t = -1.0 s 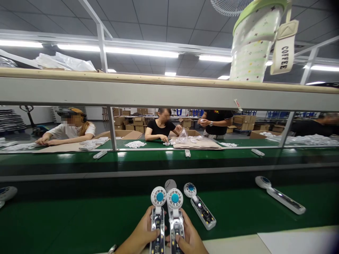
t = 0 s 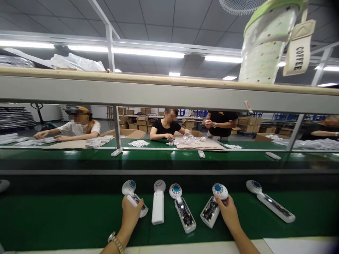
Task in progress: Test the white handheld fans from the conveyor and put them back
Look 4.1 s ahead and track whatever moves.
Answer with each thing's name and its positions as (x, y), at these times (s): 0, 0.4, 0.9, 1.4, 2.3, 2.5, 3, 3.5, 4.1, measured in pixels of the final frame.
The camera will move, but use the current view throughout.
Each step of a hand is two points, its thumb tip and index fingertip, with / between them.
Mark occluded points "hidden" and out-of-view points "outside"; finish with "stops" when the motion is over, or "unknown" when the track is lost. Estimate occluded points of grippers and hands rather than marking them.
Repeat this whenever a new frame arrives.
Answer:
white handheld fan: (135, 199) (132, 195) (91, 206) stops
white handheld fan: (213, 206) (160, 210) stops
white handheld fan: (158, 202) (154, 198) (147, 194) (153, 193) (166, 222) stops
white handheld fan: (183, 208) (183, 208) (165, 207) (195, 199) (197, 213) (191, 221) (187, 223) stops
left hand: (143, 196)/(135, 194) (157, 211)/(153, 198) (142, 208)/(147, 195) (152, 197)/(148, 191) (172, 229)/(169, 213) (169, 232)/(168, 213) (168, 232)/(168, 214) (170, 231)/(169, 217) (170, 229)/(171, 215)
right hand: (216, 194)/(221, 190) (185, 215)/(180, 205) (168, 218)/(172, 199) (200, 207)/(193, 203) (194, 208)/(191, 206) (189, 216)/(186, 211) (184, 224)/(184, 212) (184, 226)/(182, 211) (186, 229)/(180, 210)

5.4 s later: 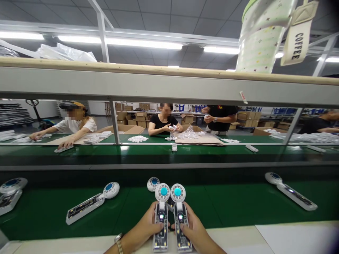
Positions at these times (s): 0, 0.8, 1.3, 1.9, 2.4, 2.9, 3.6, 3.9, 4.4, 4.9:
white handheld fan: (161, 217) (161, 218) (161, 217) (153, 210) (122, 209) stops
white handheld fan: (181, 217) (181, 218) (181, 217) (193, 210) (182, 202) stops
white handheld fan: (154, 187) (154, 187) (154, 187) (154, 187) (110, 199) (103, 196) (109, 187) (116, 184) (165, 208) (171, 205)
white handheld fan: (291, 191) (291, 191) (291, 191) (291, 191) (247, 190) (235, 190) (234, 190) (217, 194) (192, 214) (186, 209)
left hand: (166, 225)/(166, 206) (167, 226)/(166, 206) (166, 227)/(166, 204) (156, 196)/(155, 198) (117, 186)/(113, 177) (114, 189)/(98, 189) (112, 184)/(111, 187) (117, 179)/(120, 175) (160, 196)/(162, 195) (169, 221)/(168, 207)
right hand: (180, 222)/(179, 202) (180, 222)/(180, 202) (180, 224)/(180, 203) (191, 198)/(188, 199) (255, 196)/(260, 190) (235, 193)/(241, 196) (231, 190)/(229, 189) (212, 194)/(211, 193) (184, 209)/(182, 206) (181, 212)/(180, 204)

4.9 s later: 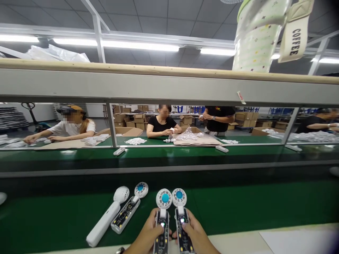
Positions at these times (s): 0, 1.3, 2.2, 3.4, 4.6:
white handheld fan: (163, 221) (164, 227) (163, 227) (163, 231) (145, 215)
white handheld fan: (182, 221) (183, 225) (182, 225) (182, 227) (193, 222)
left hand: (167, 228)/(166, 213) (170, 226)/(168, 212) (169, 230)/(166, 213) (170, 234)/(168, 214) (152, 201)/(139, 193)
right hand: (180, 219)/(179, 209) (181, 220)/(179, 210) (180, 226)/(178, 209) (181, 227)/(179, 208) (189, 205)/(187, 203)

